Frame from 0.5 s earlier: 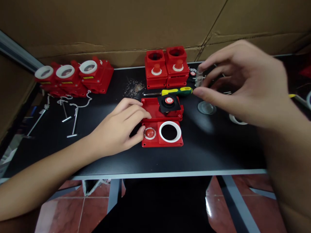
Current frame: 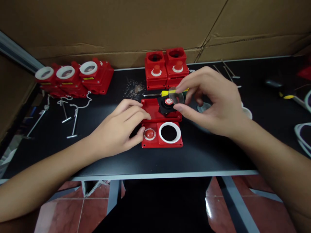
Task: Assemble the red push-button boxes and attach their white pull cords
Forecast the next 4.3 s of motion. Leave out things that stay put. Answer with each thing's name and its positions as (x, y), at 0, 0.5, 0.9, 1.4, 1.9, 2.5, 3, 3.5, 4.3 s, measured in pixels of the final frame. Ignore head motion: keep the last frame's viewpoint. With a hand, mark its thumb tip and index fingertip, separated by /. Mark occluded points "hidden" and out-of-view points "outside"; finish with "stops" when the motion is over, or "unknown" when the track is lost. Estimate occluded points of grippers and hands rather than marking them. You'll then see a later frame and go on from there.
clear round glass disc: (176, 96) (170, 102) stops
red box cover with white ring and dome lamp: (162, 135) (162, 135) (162, 135) (162, 135) (162, 135) (162, 135) (160, 136) (163, 147) (167, 117)
left hand: (143, 126)/(151, 122) (144, 126)/(149, 122) (143, 126)/(149, 122) (143, 126)/(150, 123) (143, 125)/(149, 122) (143, 124)/(148, 121) (140, 122)/(148, 117) (144, 123)/(148, 98) (154, 140)/(150, 94)
right hand: (173, 104)/(177, 98) (171, 109)/(169, 105) (170, 110)/(171, 105) (168, 111)/(169, 100) (191, 101)/(195, 103) (177, 139)/(176, 130) (171, 142)/(171, 133) (177, 151)/(168, 141) (180, 121)/(172, 100)

